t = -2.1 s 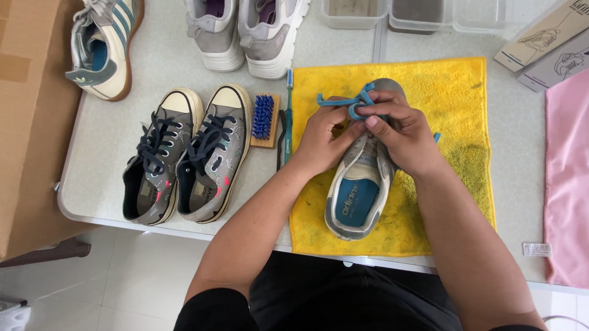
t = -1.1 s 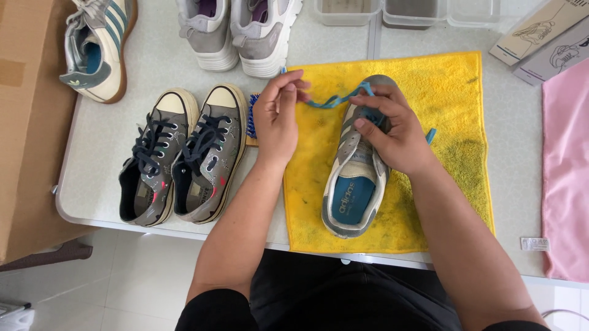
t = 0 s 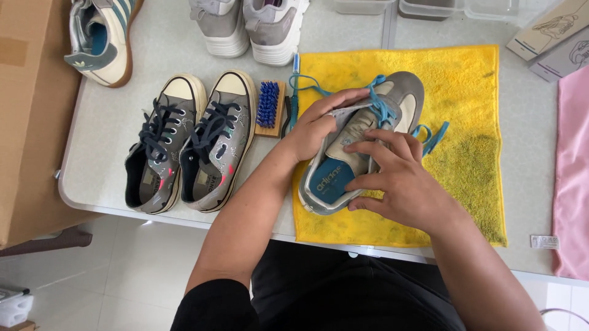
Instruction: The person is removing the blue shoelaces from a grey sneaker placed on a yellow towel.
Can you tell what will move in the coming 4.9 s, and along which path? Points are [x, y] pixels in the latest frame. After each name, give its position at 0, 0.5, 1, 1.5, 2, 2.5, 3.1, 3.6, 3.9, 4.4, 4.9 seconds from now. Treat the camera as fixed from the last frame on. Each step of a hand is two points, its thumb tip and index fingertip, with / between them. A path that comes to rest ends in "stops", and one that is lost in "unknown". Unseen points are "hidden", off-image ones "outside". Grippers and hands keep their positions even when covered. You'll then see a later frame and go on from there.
grey sneaker with blue insole: [362, 143] [361, 142] [361, 145] [361, 145] [364, 143] [378, 132] [385, 133] [385, 141] stops
blue shoelace: [379, 104] [379, 104] [379, 104] [379, 104] [379, 104] [379, 104] [389, 88] [343, 93] [327, 91] [331, 93] [336, 92]
left hand: [341, 117]/[362, 88] [340, 126]/[364, 90] [342, 141]/[374, 97] [343, 140]/[373, 99] [341, 128]/[370, 95] [354, 127]/[379, 88] [355, 130]/[397, 96] [396, 112]/[408, 108] [383, 102]/[393, 98] [390, 111]/[397, 114] [400, 105]/[401, 116]
right hand: [344, 208]/[350, 190] [350, 181]/[347, 177] [369, 169]/[361, 136] [365, 170]/[364, 141] [480, 109]/[464, 103] [405, 134]/[423, 98] [435, 144]/[421, 104] [427, 138]/[419, 104] [429, 137]/[420, 103] stops

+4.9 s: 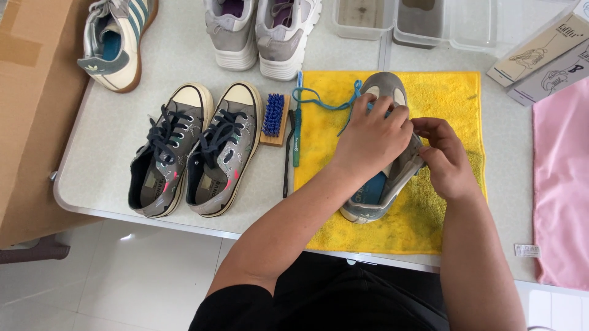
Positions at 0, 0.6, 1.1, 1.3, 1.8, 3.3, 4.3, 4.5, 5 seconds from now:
blue shoelace: [337, 107] [325, 106] [329, 107] [330, 107] [333, 107] [377, 103] [380, 102] [382, 104] [393, 111]
left hand: [395, 119]/[397, 130] [391, 114]/[388, 105] [385, 129]/[395, 121] [390, 124]/[395, 121] [392, 130]/[405, 119] [352, 84]/[357, 83] [357, 85]/[359, 84] [397, 106]/[399, 106] [389, 127]/[395, 128]

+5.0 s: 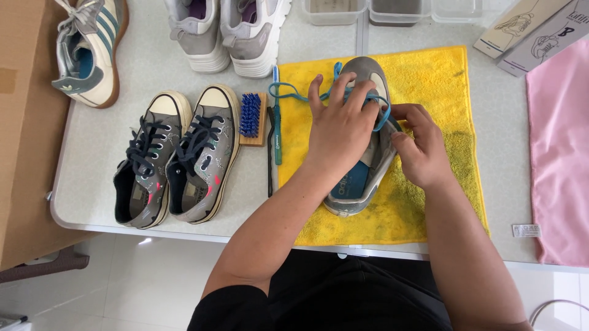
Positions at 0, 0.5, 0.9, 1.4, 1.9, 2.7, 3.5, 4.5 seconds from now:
blue shoelace: [370, 97] [346, 93] [343, 87] [320, 93] stops
left hand: [366, 115]/[372, 116] [342, 87]/[338, 96] [315, 80]/[311, 47] [362, 118]/[369, 110] [367, 122]/[365, 121] [366, 113]/[373, 103] [370, 97]/[380, 104] [374, 118]/[374, 109]
right hand: [398, 138]/[385, 112] [400, 134]/[385, 113] [396, 133]/[393, 112] [380, 139]/[388, 101] [391, 142]/[380, 104] [381, 117]/[387, 105] stops

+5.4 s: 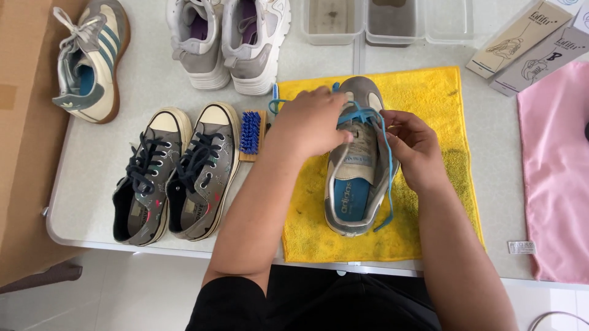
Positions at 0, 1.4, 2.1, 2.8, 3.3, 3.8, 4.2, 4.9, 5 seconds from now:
grey sneaker with blue insole: [357, 156] [352, 157] [355, 158] [370, 166] [370, 166] [356, 153] [349, 154] [345, 154] [344, 154]
blue shoelace: [363, 115] [358, 127] [380, 94] [392, 119] [401, 137] [393, 144] [371, 118] [353, 115] [356, 116]
left hand: [353, 131]/[345, 111] [330, 110]/[348, 101] [350, 132]/[353, 127] [327, 98]/[331, 102] [341, 122]/[325, 79] [343, 141]/[353, 146] [344, 140]/[349, 152] [342, 145]/[348, 123] [339, 144]/[342, 129]
right hand: [385, 135]/[383, 117] [364, 120]/[366, 111] [475, 60]/[490, 17] unknown

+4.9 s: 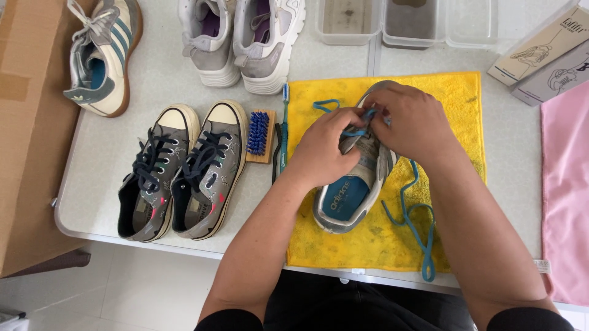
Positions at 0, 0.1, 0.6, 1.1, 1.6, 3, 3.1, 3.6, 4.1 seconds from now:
blue shoelace: [369, 118] [372, 119] [371, 115] [378, 115] [388, 123] [383, 112] [389, 109] [403, 115] [397, 123]
left hand: [356, 148]/[363, 125] [352, 148]/[357, 132] [355, 149]/[350, 143] [357, 148]/[350, 142] [357, 149]/[349, 144] [355, 151]/[346, 144] [355, 151]/[349, 144] [358, 150]/[363, 132] [359, 150]/[360, 130]
right hand: [377, 115]/[374, 108] [375, 119]/[373, 111] [384, 110]/[373, 99] [380, 103]/[377, 104] [368, 117]/[400, 121] [375, 116]/[379, 99] [378, 107]/[381, 104] [472, 39]/[469, 55] [410, 87]/[401, 69]

